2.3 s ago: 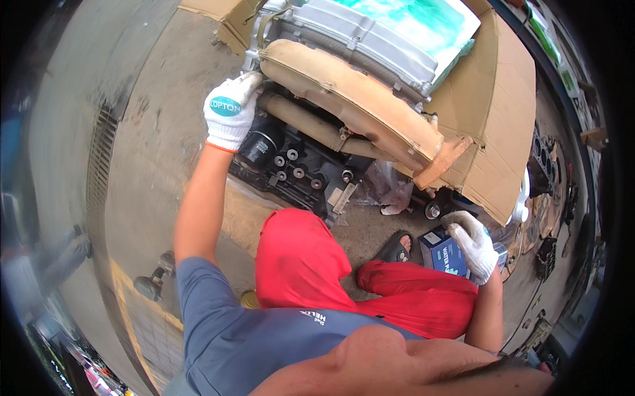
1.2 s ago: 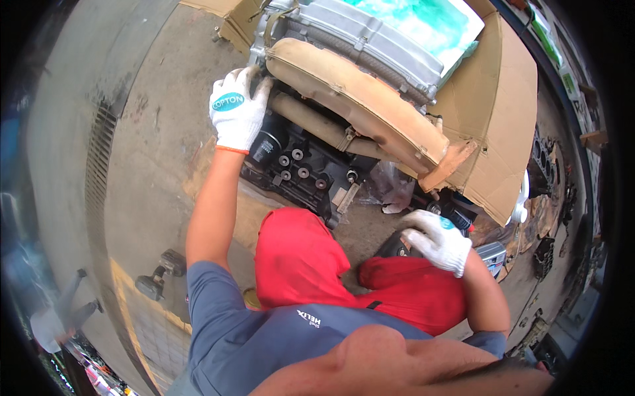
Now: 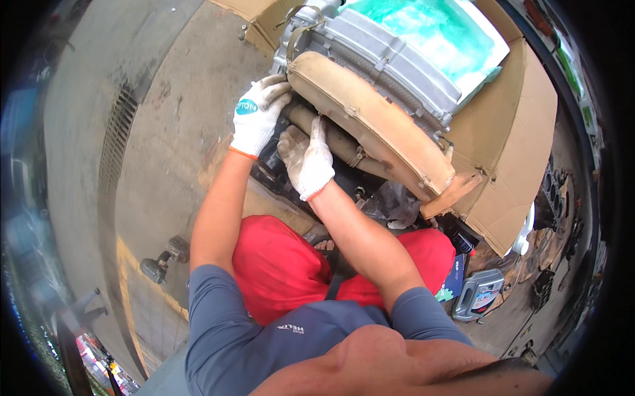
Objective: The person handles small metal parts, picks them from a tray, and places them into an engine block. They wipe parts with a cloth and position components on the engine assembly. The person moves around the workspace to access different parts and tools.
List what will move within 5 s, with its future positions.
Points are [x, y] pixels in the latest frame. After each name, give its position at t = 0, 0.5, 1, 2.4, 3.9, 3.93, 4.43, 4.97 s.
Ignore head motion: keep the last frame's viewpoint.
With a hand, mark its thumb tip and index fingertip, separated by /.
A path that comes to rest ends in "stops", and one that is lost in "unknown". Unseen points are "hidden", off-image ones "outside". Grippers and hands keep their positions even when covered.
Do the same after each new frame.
silver metal coolant outlet housing: [275, 77] [270, 75] [274, 74] [266, 97] [267, 98] [267, 97] [265, 96] [254, 96]
left hand: [287, 97]/[288, 87] [279, 96]/[279, 85] [280, 97]/[280, 87] [258, 127]/[256, 118] [273, 115]/[259, 119] [274, 115]/[260, 118] [268, 111]/[252, 120] [249, 115]/[243, 110]
right hand: [320, 117]/[296, 123] [311, 117]/[291, 126] [311, 117]/[289, 127] [320, 113]/[295, 122] [316, 114]/[291, 124] [316, 114]/[291, 124] [311, 114]/[288, 130] [293, 113]/[268, 121]

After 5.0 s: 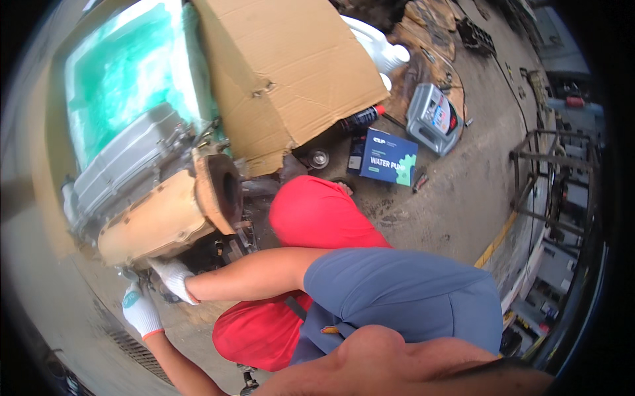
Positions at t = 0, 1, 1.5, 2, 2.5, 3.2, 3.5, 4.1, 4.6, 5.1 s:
silver metal coolant outlet housing: [130, 274] [131, 271] [131, 270] [131, 269] [131, 266] [129, 268] [129, 260] [127, 260] [134, 265] [131, 272]
left hand: [142, 285]/[138, 287] [147, 280]/[145, 285] [147, 276]/[145, 284] [146, 278]/[144, 282] [148, 271]/[146, 279] [145, 260]/[122, 267] [148, 250]/[137, 253] [145, 258]/[135, 260] [142, 261]/[132, 261] [146, 272]/[145, 280]
right hand: [147, 255]/[151, 272] [152, 247]/[161, 268] [152, 244]/[161, 267] [151, 241]/[159, 264] [147, 242]/[153, 263] [137, 273]/[132, 270] [137, 268]/[133, 267] [140, 271]/[130, 255] [137, 268]/[134, 257] [287, 299]/[306, 280]

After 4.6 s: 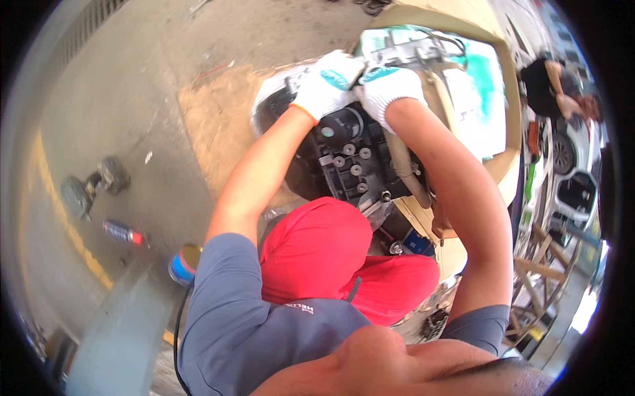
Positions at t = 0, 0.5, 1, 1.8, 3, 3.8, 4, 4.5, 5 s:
left hand: [359, 86]/[364, 72] [367, 99]/[353, 89] [325, 96]/[333, 83] outside/[389, 383] [437, 380]/[439, 363] outside outside [466, 375]/[464, 370] [412, 390]/[406, 387]
right hand: [370, 86]/[372, 82] [388, 281]/[385, 284] [360, 312]/[354, 309] outside outside outside outside outside unknown

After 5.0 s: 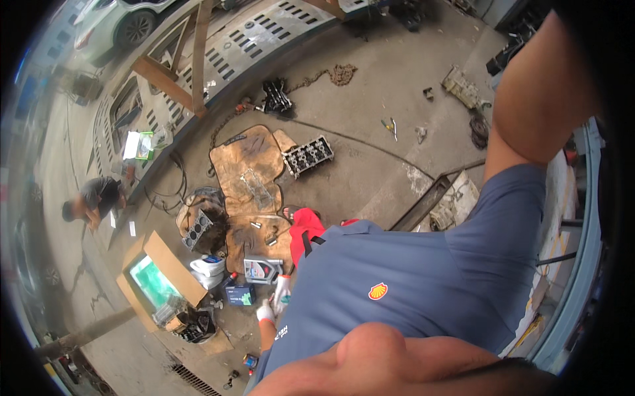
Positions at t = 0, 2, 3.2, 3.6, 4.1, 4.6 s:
left hand: [269, 296]/[267, 301] [149, 176]/[157, 184] [168, 149]/[171, 150] [164, 150]/[170, 149] stops
right hand: [500, 13]/outside [83, 73]/[82, 77] [171, 141]/[172, 144] [167, 146]/[165, 147] [161, 148]/[163, 157] [167, 154]/[172, 163]

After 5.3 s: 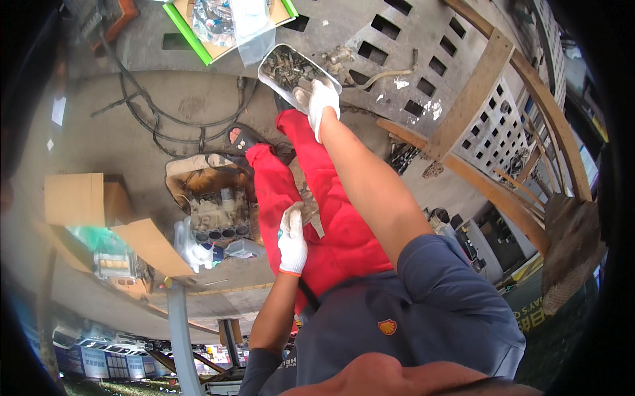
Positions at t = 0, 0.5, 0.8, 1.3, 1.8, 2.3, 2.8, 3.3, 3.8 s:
handful of small metal bolts: hidden hidden hidden [315, 100] [289, 174] hidden hidden hidden hidden
left hand: [294, 213]/[300, 205] [295, 220]/[304, 218] [296, 214]/[303, 210] [274, 188]/[280, 177] [280, 175]/[286, 167] [289, 181]/[288, 172] [317, 119]/[324, 117] [320, 120]/[325, 116] [322, 116]/[329, 112]
right hand: [315, 81]/[314, 74] [314, 72]/[314, 75] [318, 104]/[319, 102] [320, 88]/[317, 94] [292, 183]/[289, 183] [311, 107]/[311, 107] [303, 103]/[306, 101] [310, 104]/[311, 102] [317, 100]/[319, 98]

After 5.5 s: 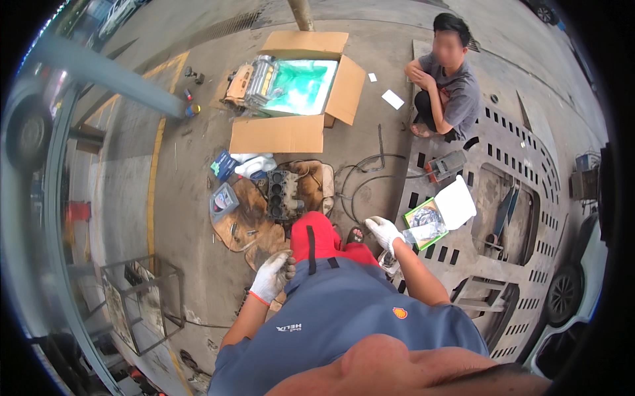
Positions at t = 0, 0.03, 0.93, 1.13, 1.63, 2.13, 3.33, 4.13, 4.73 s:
handful of small metal bolts: [286, 267] [285, 268] [205, 300] [186, 300] [156, 262] [134, 209] [176, 99] [216, 105] [221, 101]
left hand: [281, 254]/[289, 252] [279, 256]/[287, 255] [196, 294]/[200, 291] [178, 296]/[183, 292] [150, 256]/[153, 253] [131, 202]/[134, 201] [180, 95]/[183, 98] [221, 101]/[220, 107] [225, 97]/[227, 102]
right hand: [366, 221]/[365, 224] [364, 222]/[363, 225] [226, 245]/[233, 247] [193, 258]/[201, 267] [170, 211]/[169, 216] [166, 154]/[162, 161] [222, 127]/[222, 127] [258, 115]/[261, 119] [256, 108]/[259, 110]

